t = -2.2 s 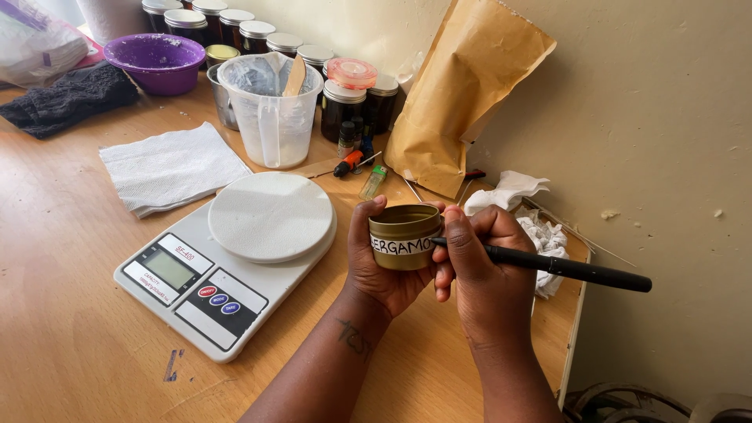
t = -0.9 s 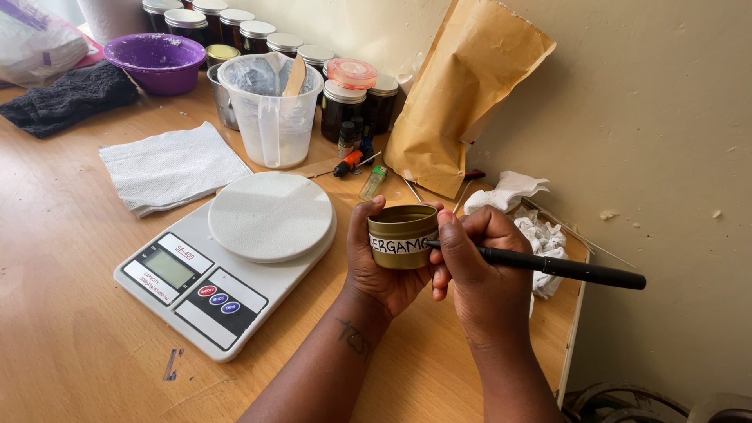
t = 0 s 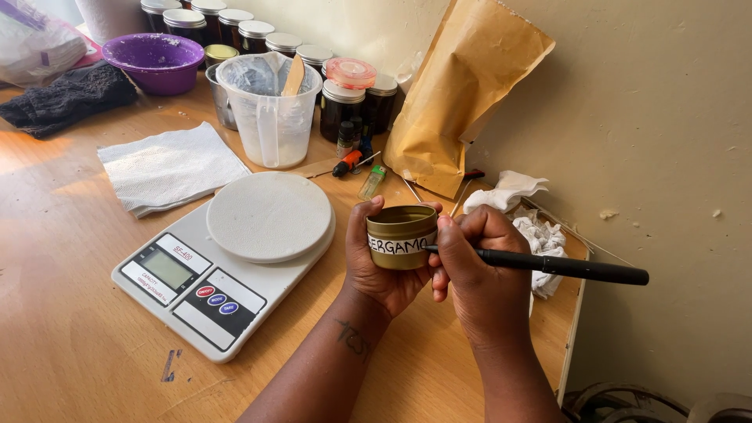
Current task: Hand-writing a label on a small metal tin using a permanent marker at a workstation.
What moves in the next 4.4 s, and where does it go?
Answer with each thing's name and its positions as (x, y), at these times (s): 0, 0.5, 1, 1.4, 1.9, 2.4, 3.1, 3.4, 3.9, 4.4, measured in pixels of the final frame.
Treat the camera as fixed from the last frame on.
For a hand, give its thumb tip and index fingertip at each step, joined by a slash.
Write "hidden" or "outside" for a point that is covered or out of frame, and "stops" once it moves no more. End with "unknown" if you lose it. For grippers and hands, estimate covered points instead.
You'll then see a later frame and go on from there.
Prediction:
right hand: (445, 218)/(449, 252) (452, 220)/(452, 254) (458, 213)/(453, 246) (453, 212)/(452, 246) (449, 212)/(451, 245) (455, 216)/(455, 250) (457, 214)/(452, 246) (449, 212)/(451, 246) (454, 212)/(451, 243) (459, 211)/(453, 241)

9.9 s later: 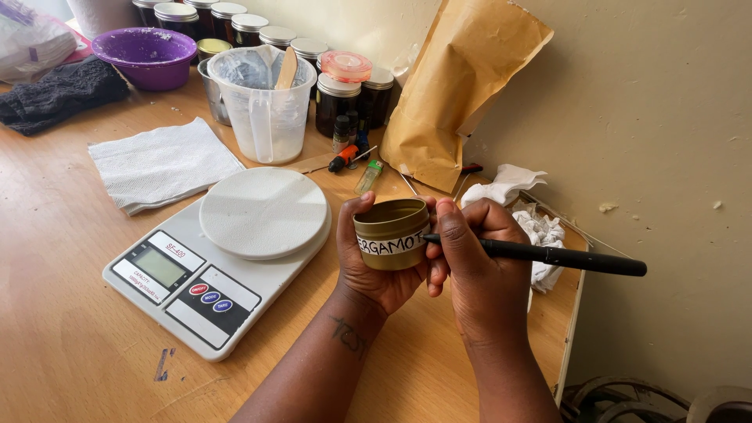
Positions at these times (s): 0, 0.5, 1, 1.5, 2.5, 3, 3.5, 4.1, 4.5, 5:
black permanent marker: (535, 253) (536, 253) (535, 255) (538, 253) (539, 253) (534, 249) (532, 250) (539, 250) (533, 258) (534, 272)
right hand: (447, 205)/(444, 240) (445, 207)/(444, 240) (444, 207)/(445, 240) (444, 213)/(449, 247) (444, 214)/(447, 246) (444, 203)/(445, 237) (443, 202)/(443, 234) (522, 185)/(499, 215) (439, 202)/(442, 234) (439, 216)/(439, 245)

